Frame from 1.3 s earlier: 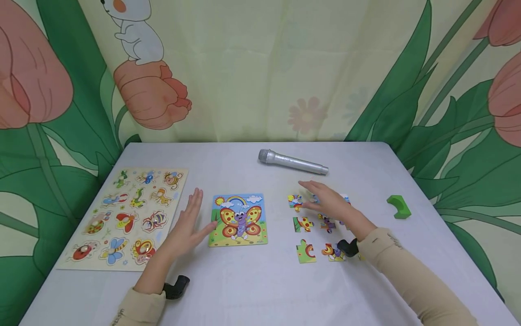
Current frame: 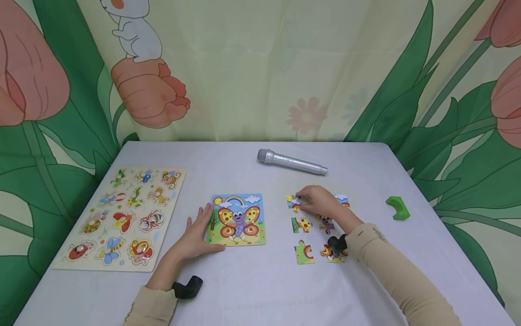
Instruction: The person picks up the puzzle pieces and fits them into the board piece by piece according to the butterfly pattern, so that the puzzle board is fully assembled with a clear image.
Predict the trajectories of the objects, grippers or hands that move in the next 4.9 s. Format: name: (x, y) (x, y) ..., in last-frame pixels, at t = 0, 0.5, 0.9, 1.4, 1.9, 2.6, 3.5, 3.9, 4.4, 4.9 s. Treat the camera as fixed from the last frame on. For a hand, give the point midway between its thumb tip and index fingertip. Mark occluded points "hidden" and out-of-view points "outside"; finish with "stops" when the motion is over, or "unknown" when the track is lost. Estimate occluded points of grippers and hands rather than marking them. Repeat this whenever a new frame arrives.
sun corner puzzle piece: (294, 201) (291, 201) (279, 202) (259, 202) (241, 205) (222, 203) stops
right hand: (300, 202) (297, 202) (285, 202) (266, 203) (247, 206) (230, 207) (226, 207) (230, 205) (247, 200) (279, 195)

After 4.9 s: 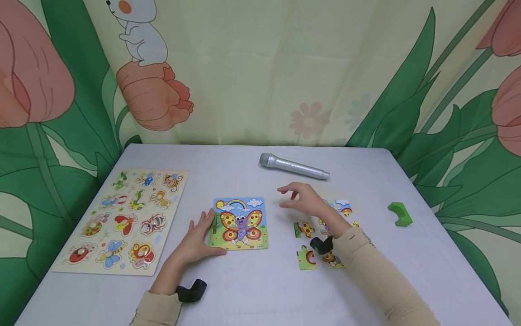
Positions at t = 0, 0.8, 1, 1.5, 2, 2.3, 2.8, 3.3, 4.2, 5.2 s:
rainbow puzzle piece: (321, 205) (321, 205) (321, 205) (321, 206) (321, 206) (318, 205) (304, 205) (281, 204) (253, 205) (238, 206)
right hand: (282, 198) (322, 203) (325, 204) (329, 206) (328, 207) (326, 206) (311, 207) (288, 206) (251, 208) (241, 212)

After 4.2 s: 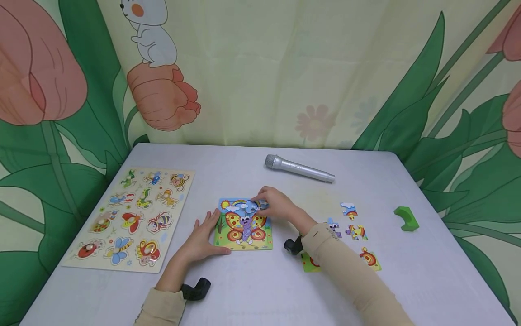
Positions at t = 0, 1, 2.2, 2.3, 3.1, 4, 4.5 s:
rainbow puzzle piece: (258, 206) (243, 206) stops
right hand: (255, 209) (245, 213) (260, 204) (266, 202) (319, 200) (355, 210) (356, 210)

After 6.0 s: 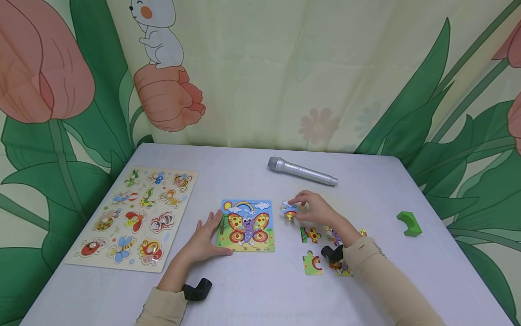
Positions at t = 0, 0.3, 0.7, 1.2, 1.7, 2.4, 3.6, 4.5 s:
cloud corner puzzle piece: (290, 210) (277, 211) (266, 210) stops
right hand: (293, 211) (280, 213) (269, 213) (264, 213) (264, 214) (264, 215) (284, 210) (315, 232)

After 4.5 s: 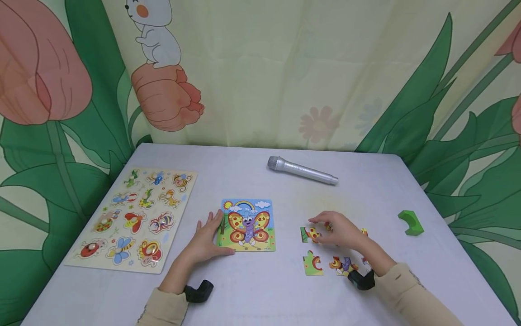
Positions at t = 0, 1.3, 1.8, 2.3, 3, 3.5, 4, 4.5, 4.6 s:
tree and wing puzzle piece: (311, 235) (299, 230) (278, 225) (254, 223) (232, 224) stops
right hand: (315, 232) (304, 232) (282, 227) (257, 226) (238, 226) stops

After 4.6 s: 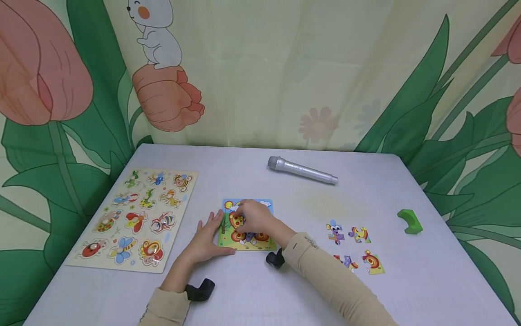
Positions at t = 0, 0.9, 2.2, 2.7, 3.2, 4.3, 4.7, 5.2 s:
butterfly face puzzle piece: (335, 232) (335, 232) (335, 232) (335, 232) (336, 232) (319, 230) (299, 226) (271, 223)
right hand: (237, 225) (236, 223) (307, 214) (332, 222) (342, 232) (325, 231) (305, 228) (276, 224)

